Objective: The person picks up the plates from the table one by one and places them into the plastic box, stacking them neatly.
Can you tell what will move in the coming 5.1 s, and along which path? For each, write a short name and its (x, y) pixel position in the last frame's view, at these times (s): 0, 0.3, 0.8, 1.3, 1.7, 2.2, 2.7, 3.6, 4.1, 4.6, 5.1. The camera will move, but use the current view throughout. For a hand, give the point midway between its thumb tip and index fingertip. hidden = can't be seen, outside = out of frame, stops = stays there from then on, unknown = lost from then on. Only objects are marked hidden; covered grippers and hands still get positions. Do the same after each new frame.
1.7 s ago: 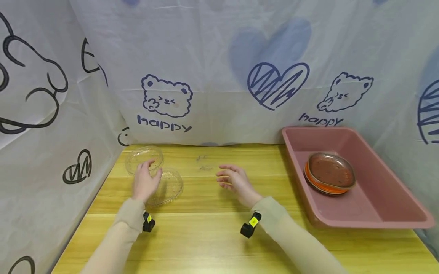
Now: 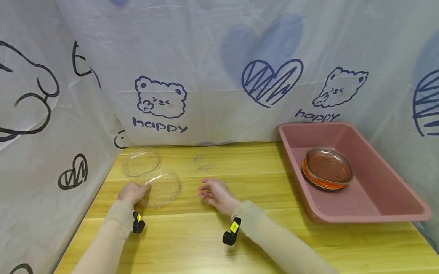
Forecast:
clear plastic plate: (160, 188) (161, 188) (162, 187) (164, 186) (168, 183) (183, 179) (203, 174) (227, 178) (233, 179) (236, 181) (236, 181)
left hand: (149, 189) (149, 190) (147, 183) (150, 177) (156, 175) (170, 169) (190, 165) (212, 163) (217, 165) stops
right hand: (202, 181) (201, 181) (201, 182) (204, 182) (211, 180) (222, 176) (236, 171) (248, 167) (245, 167) (245, 173) (244, 173)

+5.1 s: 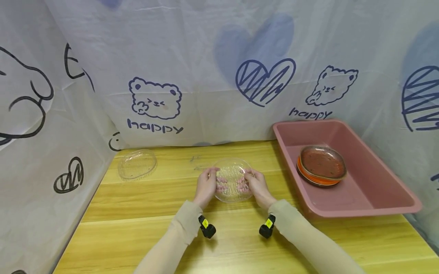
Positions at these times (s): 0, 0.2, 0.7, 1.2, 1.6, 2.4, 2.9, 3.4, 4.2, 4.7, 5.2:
clear plastic plate: (233, 180) (233, 180) (235, 180) (236, 175) (241, 167) (273, 147) (299, 139) (316, 139) (324, 146) (330, 149) (327, 156)
left hand: (216, 167) (217, 167) (217, 165) (213, 159) (215, 155) (236, 153) (261, 159) (290, 177) (304, 193) stops
right hand: (240, 172) (240, 172) (243, 171) (245, 168) (251, 161) (280, 144) (302, 137) (318, 136) (326, 142) (334, 146) (333, 150)

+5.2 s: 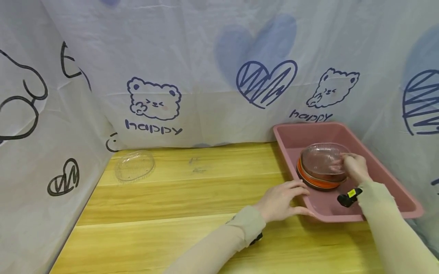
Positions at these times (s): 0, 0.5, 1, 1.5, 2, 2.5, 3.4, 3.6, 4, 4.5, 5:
left hand: (304, 200) (305, 200) (305, 200) (305, 200) (305, 200) (305, 200) (305, 200) (305, 200) (300, 193) (260, 176) (215, 167)
right hand: (334, 153) (333, 155) (336, 156) (336, 162) (337, 165) (336, 166) (338, 164) (338, 164) (338, 157) (314, 140) (271, 139)

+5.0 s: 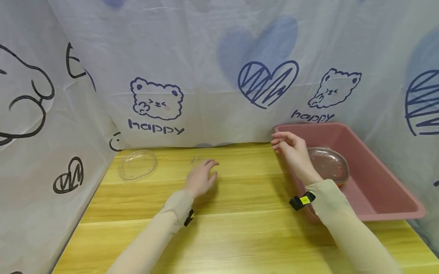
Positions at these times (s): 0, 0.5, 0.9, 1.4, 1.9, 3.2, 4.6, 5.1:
clear plastic plate: (138, 165) (138, 165) (138, 165) (138, 165) (142, 167) (166, 175) (166, 176) (170, 175)
left hand: (217, 166) (184, 167) (169, 167) (161, 170) (164, 172) (151, 167) (150, 171) (156, 171)
right hand: (272, 139) (234, 155) (224, 164) (222, 171) (221, 172) (216, 175) (207, 179) (211, 181)

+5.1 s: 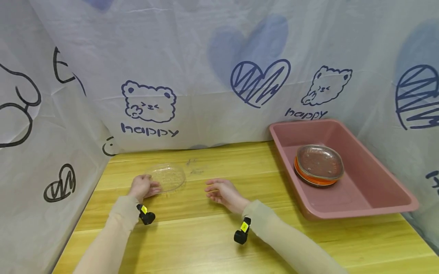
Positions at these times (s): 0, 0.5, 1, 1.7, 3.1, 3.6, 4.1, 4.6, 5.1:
clear plastic plate: (165, 178) (178, 174) (195, 171) (217, 173) (231, 178) (234, 180) (235, 179) (235, 174) (244, 163)
left hand: (152, 174) (164, 169) (181, 163) (203, 164) (216, 168) (218, 170) (216, 170) (211, 164) (216, 158)
right hand: (207, 183) (216, 181) (226, 177) (237, 170) (240, 168) (241, 171) (242, 171) (245, 165) (253, 155)

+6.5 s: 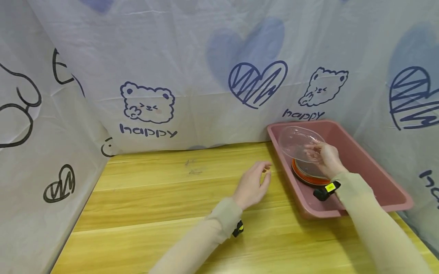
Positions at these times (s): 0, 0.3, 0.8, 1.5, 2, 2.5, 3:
clear plastic plate: (302, 144) (310, 146) (320, 151) (323, 154) (320, 158) stops
left hand: (267, 166) (282, 176) (297, 191) unknown
right hand: (307, 142) (314, 144) (325, 148) (328, 148) stops

